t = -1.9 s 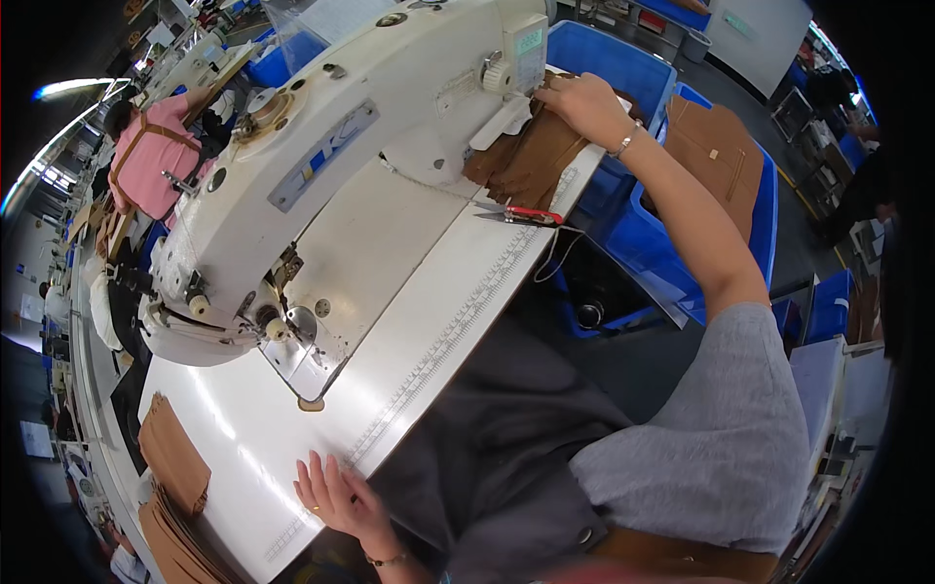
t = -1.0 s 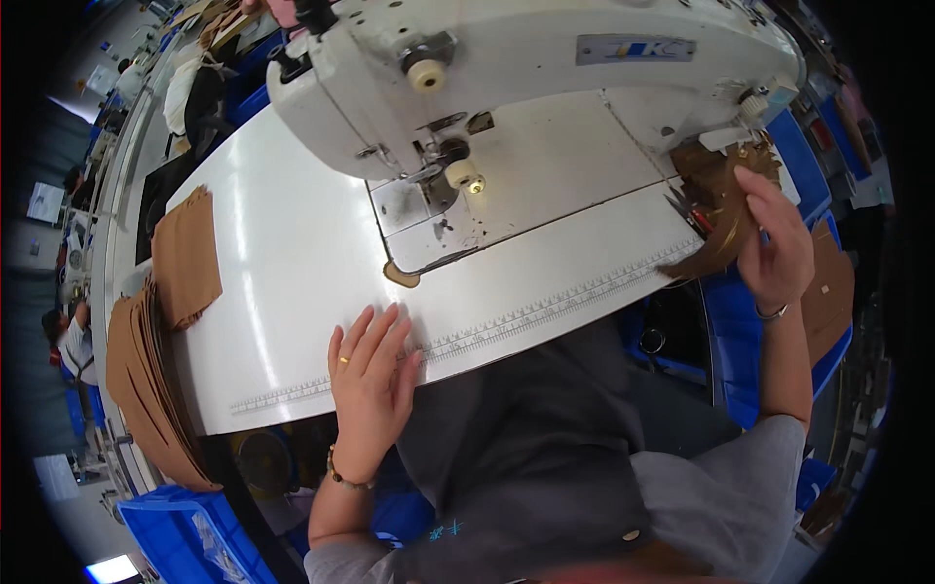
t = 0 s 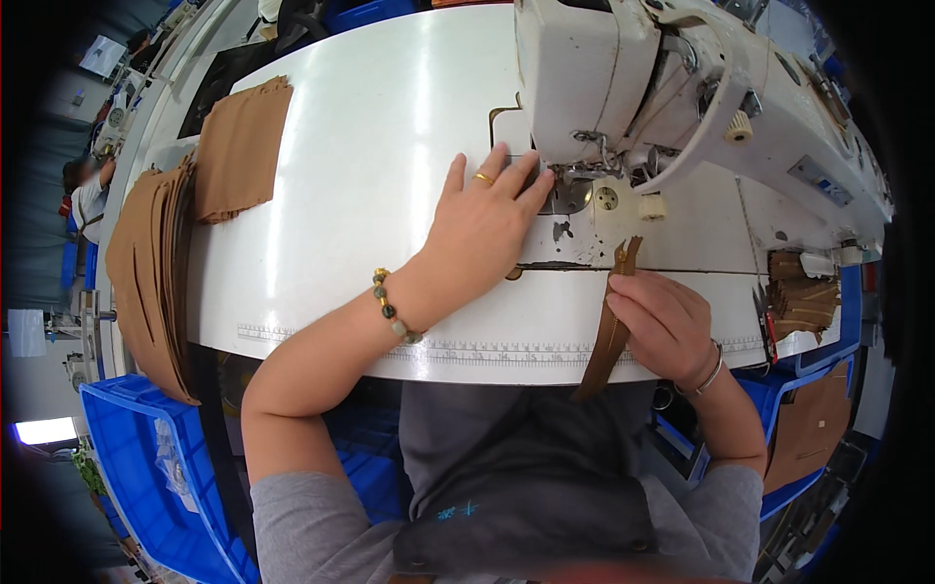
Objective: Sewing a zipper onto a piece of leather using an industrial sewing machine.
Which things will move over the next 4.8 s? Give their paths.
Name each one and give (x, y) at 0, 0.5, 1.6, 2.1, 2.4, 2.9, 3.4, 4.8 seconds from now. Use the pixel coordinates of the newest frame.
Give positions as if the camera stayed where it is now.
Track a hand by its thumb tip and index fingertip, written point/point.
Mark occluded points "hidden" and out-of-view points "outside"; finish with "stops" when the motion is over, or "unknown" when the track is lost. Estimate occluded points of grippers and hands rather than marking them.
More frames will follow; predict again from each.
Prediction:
brown zipper with gold teeth: (612, 318) (624, 309) (609, 330) (601, 324) (606, 322) (615, 317) (618, 317) (601, 412)
small brown rectangular lining piece: (241, 150) (241, 150) (440, 234) (542, 306) (554, 299) (567, 302) (572, 307) (584, 273)
left hand: (508, 212)/(539, 167) (500, 165)/(516, 147) (474, 318)/(469, 252) (492, 282)/(477, 227) (501, 269)/(516, 241) (511, 264)/(546, 221) (526, 280)/(552, 220) (534, 396)/(545, 368)
right hand: (621, 310)/(617, 295) (629, 294)/(628, 282) (614, 307)/(601, 282) (591, 276)/(572, 253) (591, 249)/(570, 221) (589, 253)/(567, 234) (590, 251)/(576, 231) (580, 380)/(561, 348)

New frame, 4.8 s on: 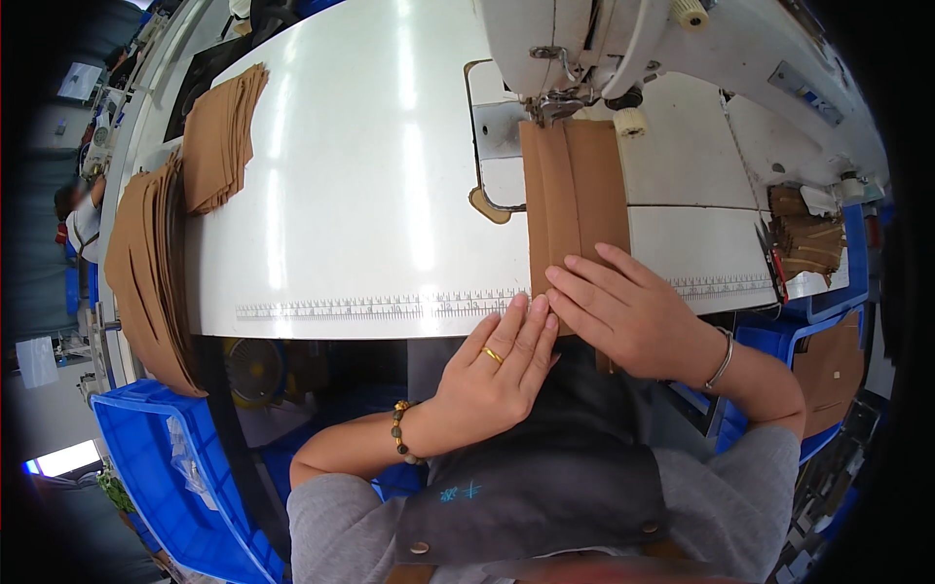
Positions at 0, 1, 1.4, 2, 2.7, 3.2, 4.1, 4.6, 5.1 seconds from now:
brown zipper with gold teeth: (609, 359) (615, 292) (578, 251) (574, 240) (573, 243) (573, 248) (573, 233) stops
small brown rectangular lining piece: (577, 216) (574, 217) (588, 220) (587, 225) (586, 229) stops
left hand: (539, 349)/(546, 317) (548, 256)/(537, 156) (546, 261)/(539, 165) (558, 263)/(536, 159) (552, 263)/(531, 166) (552, 270)/(532, 175) (565, 273)/(539, 160) (564, 274)/(539, 158) (565, 265)/(542, 150)
right hand: (584, 327)/(561, 293) (598, 258)/(588, 229) (585, 232)/(566, 206) (573, 208)/(556, 180) (570, 202)/(554, 173) (573, 222)/(560, 171) (581, 224)/(564, 162) (580, 222)/(565, 160) (584, 216)/(566, 153)

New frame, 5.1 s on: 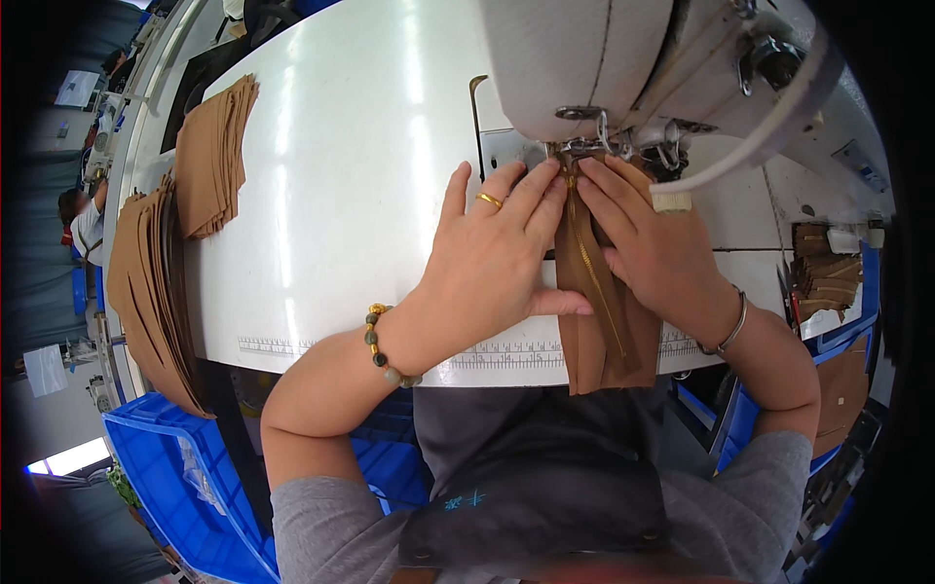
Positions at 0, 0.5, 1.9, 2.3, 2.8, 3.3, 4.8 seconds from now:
brown zipper with gold teeth: (589, 267) (589, 269) (577, 269) (575, 263) (582, 263) (585, 264) (571, 340)
small brown rectangular lining piece: (606, 274) (607, 269) (614, 267) (612, 265) (614, 264) (612, 260) (651, 359)
large brown leather panel with slot: (137, 295) (137, 295) (137, 295) (137, 295) (137, 295) (136, 300) (531, 343)
left hand: (576, 307)/(557, 183) (575, 339)/(564, 219) (559, 372)/(583, 325) (565, 380)/(583, 327) (516, 400)/(522, 367) (161, 309)/(158, 312) (542, 266)/(543, 196)
right hand: (599, 250)/(584, 184) (605, 279)/(591, 248) (583, 407)/(594, 397) (573, 281)/(567, 203) (587, 320)/(569, 201) (590, 313)/(575, 194) (575, 304)/(575, 211)

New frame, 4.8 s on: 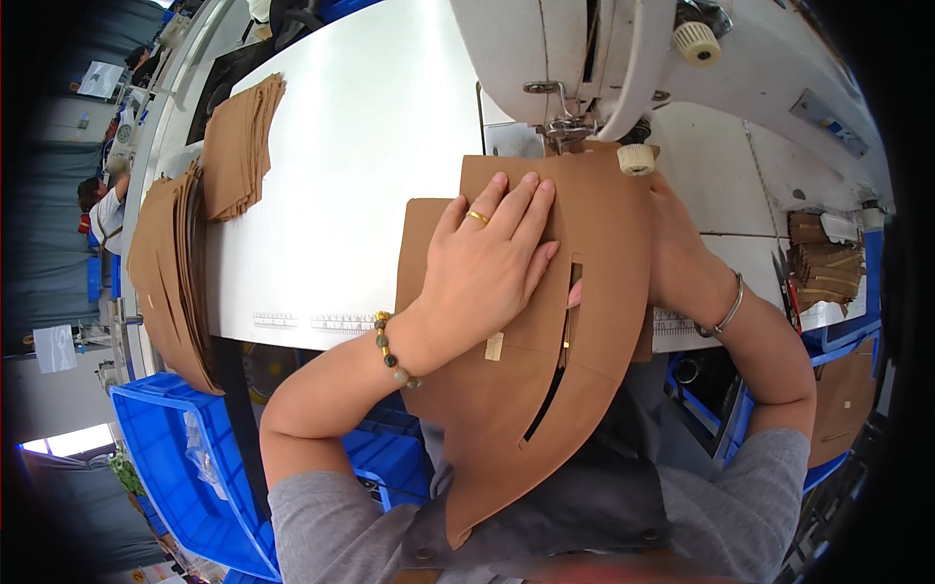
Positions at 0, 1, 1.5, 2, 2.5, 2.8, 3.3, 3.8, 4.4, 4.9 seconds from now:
brown zipper with gold teeth: (567, 318) (570, 265) (569, 258) stops
small brown rectangular lining piece: (646, 339) (647, 335) (647, 334) (648, 329) (649, 330) (650, 328) stops
large brown leather panel with slot: (529, 321) (521, 275) (518, 258) stops
left hand: (541, 250)/(541, 185) (527, 165)/(522, 136) (534, 221)/(540, 169) (530, 218)/(548, 173) (527, 216)/(549, 175) (528, 216)/(550, 176) (548, 224)/(551, 174) (554, 235)/(550, 175) stops
right hand: (571, 285)/(570, 197) (592, 258)/(569, 200) (592, 262)/(567, 206) (596, 260)/(565, 200) (597, 259)/(573, 204) (595, 259)/(566, 198) (608, 245)/(588, 203) (588, 232)/(587, 189) (579, 253)/(574, 187) (581, 250)/(574, 184)

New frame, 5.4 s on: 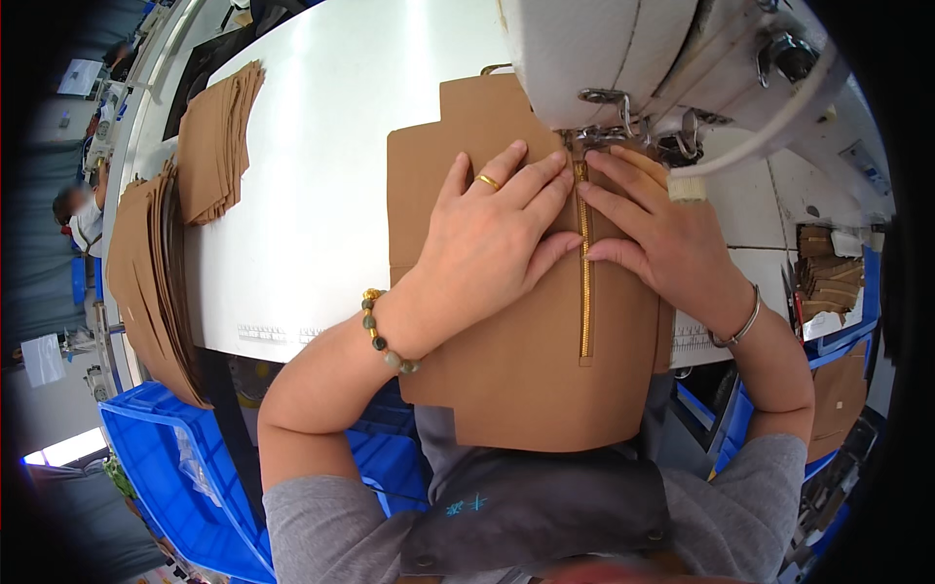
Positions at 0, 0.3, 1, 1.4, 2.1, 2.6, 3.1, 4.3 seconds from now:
brown zipper with gold teeth: (587, 261) (585, 261) (585, 257) (584, 253) (584, 258) (583, 244) (583, 235) (584, 225)
small brown rectangular lining piece: (665, 339) (666, 338) (663, 333) (664, 284) (663, 333) (665, 317) (666, 313) (663, 245)
large brown leather panel with slot: (530, 266) (530, 266) (529, 262) (528, 260) (529, 265) (527, 253) (528, 246) (528, 239)
left hand: (568, 239)/(563, 174) (567, 237)/(562, 172) (567, 239)/(560, 171) (568, 238)/(561, 169) (563, 256)/(565, 187) (566, 244)/(564, 171) (569, 233)/(562, 162) (545, 373)/(586, 324)
right hand: (590, 257)/(588, 191) (591, 256)/(588, 190) (590, 251)/(586, 188) (696, 119)/(682, 110) (592, 261)/(589, 192) (591, 249)/(585, 174) (592, 239)/(584, 165) (661, 307)/(673, 297)

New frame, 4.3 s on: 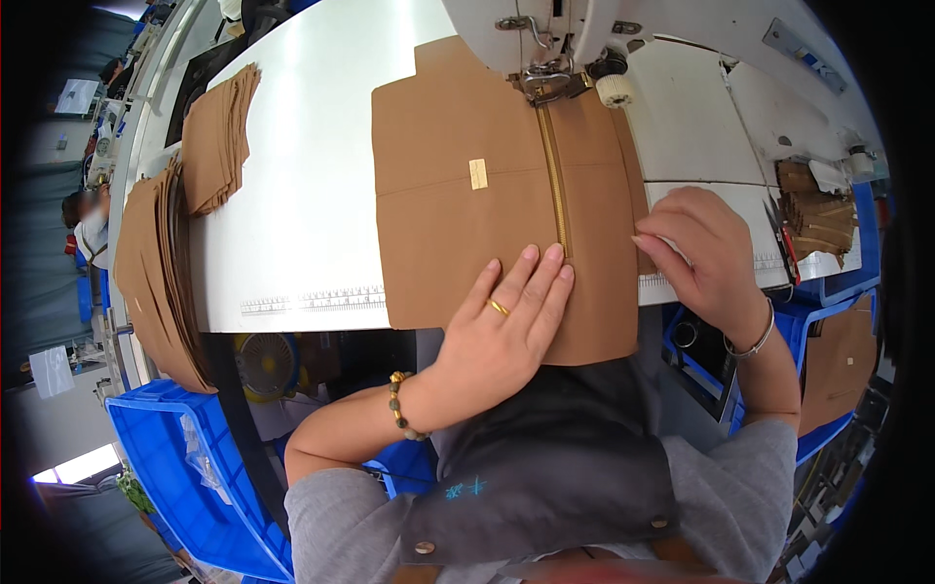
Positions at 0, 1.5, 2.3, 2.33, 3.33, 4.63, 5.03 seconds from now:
brown zipper with gold teeth: (555, 172) (557, 170) (556, 172) (557, 172) (555, 174) (542, 119) (542, 117)
large brown leather panel with slot: (504, 190) (504, 182) (505, 185) (505, 185) (502, 188) (495, 125) (494, 124)
left hand: (535, 322)/(568, 265) (528, 294)/(537, 250) (537, 318)/(566, 275) (537, 318)/(566, 275) (552, 293)/(552, 223) (546, 210)/(527, 130) (548, 249)/(543, 184)
right hand: (641, 242)/(650, 229) (594, 309)/(590, 277) (598, 324)/(589, 289) (598, 324)/(588, 290) (584, 317)/(577, 279) (572, 230)/(561, 161) (582, 249)/(568, 191)

